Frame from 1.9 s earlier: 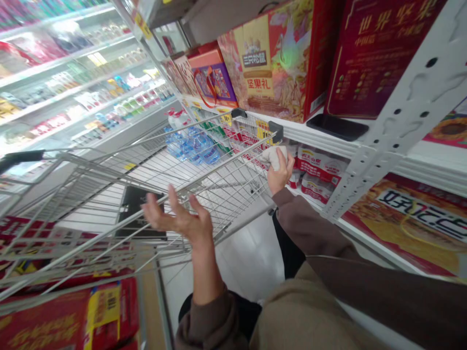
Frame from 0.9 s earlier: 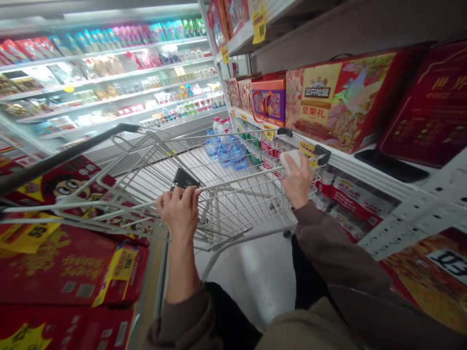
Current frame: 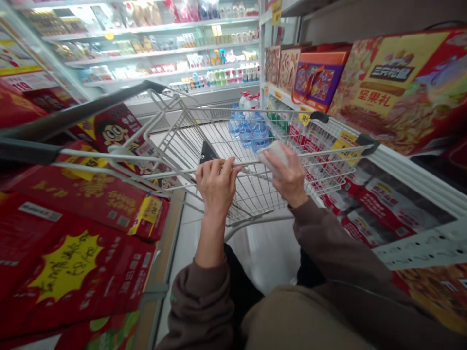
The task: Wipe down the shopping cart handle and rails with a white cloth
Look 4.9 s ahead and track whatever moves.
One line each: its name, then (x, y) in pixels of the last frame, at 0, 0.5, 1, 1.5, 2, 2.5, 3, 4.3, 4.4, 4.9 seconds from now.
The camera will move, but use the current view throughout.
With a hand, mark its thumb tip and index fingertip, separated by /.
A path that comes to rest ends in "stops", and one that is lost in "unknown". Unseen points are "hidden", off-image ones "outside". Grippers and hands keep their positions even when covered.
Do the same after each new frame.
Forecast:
white cloth: (274, 155) (238, 162) (228, 167) (210, 172) (224, 176) (261, 171) (320, 169) (362, 159) (341, 157) (371, 166)
left hand: (236, 168)/(232, 160) (188, 185)/(192, 169) (164, 186)/(178, 166) (167, 191)/(171, 162) (201, 184)/(200, 160) (250, 169)/(250, 156) (275, 169)/(272, 152) (327, 152)/(322, 146) (326, 151)/(318, 146) (329, 152)/(327, 142)
right hand: (281, 170)/(266, 155) (244, 176)/(224, 160) (226, 177)/(210, 167) (213, 184)/(194, 178) (225, 189)/(210, 183) (260, 180)/(254, 171) (314, 177)/(308, 163) (354, 170)/(357, 153) (345, 169)/(343, 151) (366, 174)/(371, 158)

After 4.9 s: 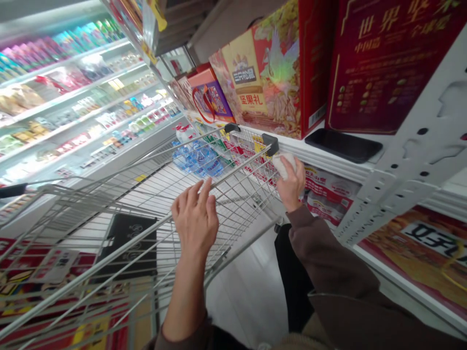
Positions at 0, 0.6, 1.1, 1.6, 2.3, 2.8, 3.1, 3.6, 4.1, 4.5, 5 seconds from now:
white cloth: (284, 164) (278, 163) (259, 176) (259, 173) (229, 199) (199, 228) (205, 219) (184, 241) (174, 251) (154, 261) (136, 283)
left hand: (212, 195)/(213, 177) (208, 204)/(204, 184) (237, 204)/(234, 188) (209, 223)/(203, 210) (140, 253)/(133, 234) (114, 275)/(113, 254) (113, 278)/(110, 255) (101, 291)/(103, 262) (52, 323)/(70, 290) (51, 326)/(66, 293) outside/(47, 308)
right hand: (285, 173)/(279, 157) (277, 177)/(277, 158) (263, 183)/(256, 165) (258, 190)/(255, 171) (233, 211)/(223, 196) (208, 233)/(188, 224) (205, 231)/(192, 217) (195, 248)/(174, 244) (162, 266)/(159, 250) (150, 277)/(136, 273) (140, 292)/(123, 294)

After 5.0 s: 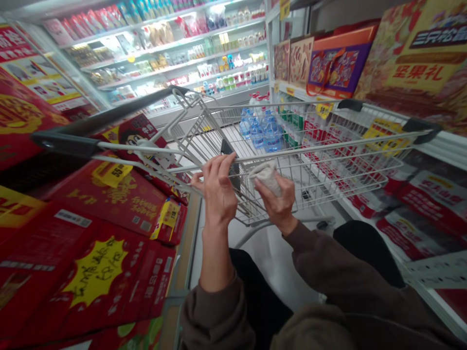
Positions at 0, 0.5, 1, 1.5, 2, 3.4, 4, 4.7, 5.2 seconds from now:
white cloth: (265, 178) (244, 181) (249, 190) (259, 200) (266, 183) (312, 193) (329, 169) (349, 173) (359, 164)
left hand: (223, 175)/(238, 155) (209, 191)/(231, 151) (218, 209)/(222, 186) (220, 213)/(226, 184) (262, 204)/(254, 176) (307, 182)/(292, 162) (328, 172)/(312, 157) (336, 173)/(321, 155) (350, 172)/(343, 155)
right hand: (262, 186)/(258, 179) (245, 192)/(235, 183) (250, 199)/(239, 192) (255, 203)/(244, 193) (264, 198)/(258, 189) (305, 192)/(299, 184) (320, 180)/(320, 169) (337, 178)/(338, 167) (348, 173)/(351, 162)

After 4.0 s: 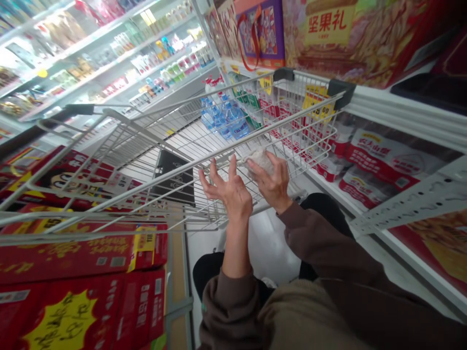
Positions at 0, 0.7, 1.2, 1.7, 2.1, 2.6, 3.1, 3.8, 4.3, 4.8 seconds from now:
white cloth: (260, 162) (279, 161) (288, 149) (298, 146) (306, 148) (319, 150) (332, 127) (343, 132) stops
left hand: (240, 177)/(233, 158) (255, 171)/(243, 153) (271, 165)/(264, 147) (277, 154)/(274, 139) (290, 149)/(285, 135) (304, 145)/(301, 128) (315, 141)/(310, 124) (312, 142)/(308, 124) (304, 162)/(300, 146) (308, 168)/(305, 153)
right hand: (256, 175)/(250, 166) (271, 169)/(267, 159) (281, 160)/(278, 150) (291, 154)/(287, 144) (299, 153)/(297, 143) (309, 151)/(306, 143) (323, 139)/(322, 129) (334, 134)/(335, 126) (333, 138)/(336, 128) (337, 137)/(335, 128)

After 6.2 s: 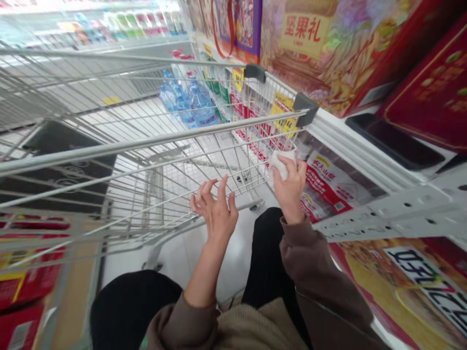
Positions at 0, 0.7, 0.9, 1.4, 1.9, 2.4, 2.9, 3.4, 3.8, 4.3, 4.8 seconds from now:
white cloth: (282, 163) (278, 164) (264, 177) (268, 177) (252, 175) (240, 183) (232, 181) (217, 198) (215, 188) (199, 203) (189, 196)
left hand: (231, 192)/(226, 176) (219, 197)/(215, 181) (216, 198)/(211, 184) (204, 204)/(199, 188) (196, 205)/(189, 191) (191, 207)/(187, 194) (179, 211)/(172, 198) (165, 218)/(162, 204) (157, 222)/(152, 207) (158, 225)/(153, 207) (157, 226)/(153, 208)
right hand: (277, 164)/(277, 153) (270, 169)/(271, 157) (259, 179)/(257, 168) (260, 181)/(260, 169) (248, 183)/(246, 170) (234, 187)/(231, 175) (228, 188)/(226, 175) (212, 199)/(210, 187) (211, 196)/(210, 182) (194, 206)/(192, 193) (183, 208)/(179, 192)

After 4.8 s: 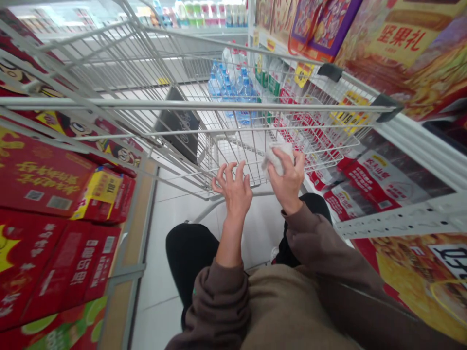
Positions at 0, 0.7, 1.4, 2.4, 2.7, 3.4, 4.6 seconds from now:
white cloth: (279, 158) (274, 167) (257, 181) (245, 173) (241, 168) (233, 168) (227, 183)
left hand: (246, 178)/(244, 164) (240, 175)/(227, 161) (217, 175)/(185, 165) (212, 180)/(194, 169) (211, 180)/(193, 169) (202, 184)/(195, 170) (182, 203)/(198, 173)
right hand: (272, 167)/(272, 155) (265, 172)/(265, 160) (253, 179)/(251, 169) (239, 179)/(237, 168) (236, 178)/(234, 166) (227, 176)/(225, 163) (223, 187)/(215, 175)

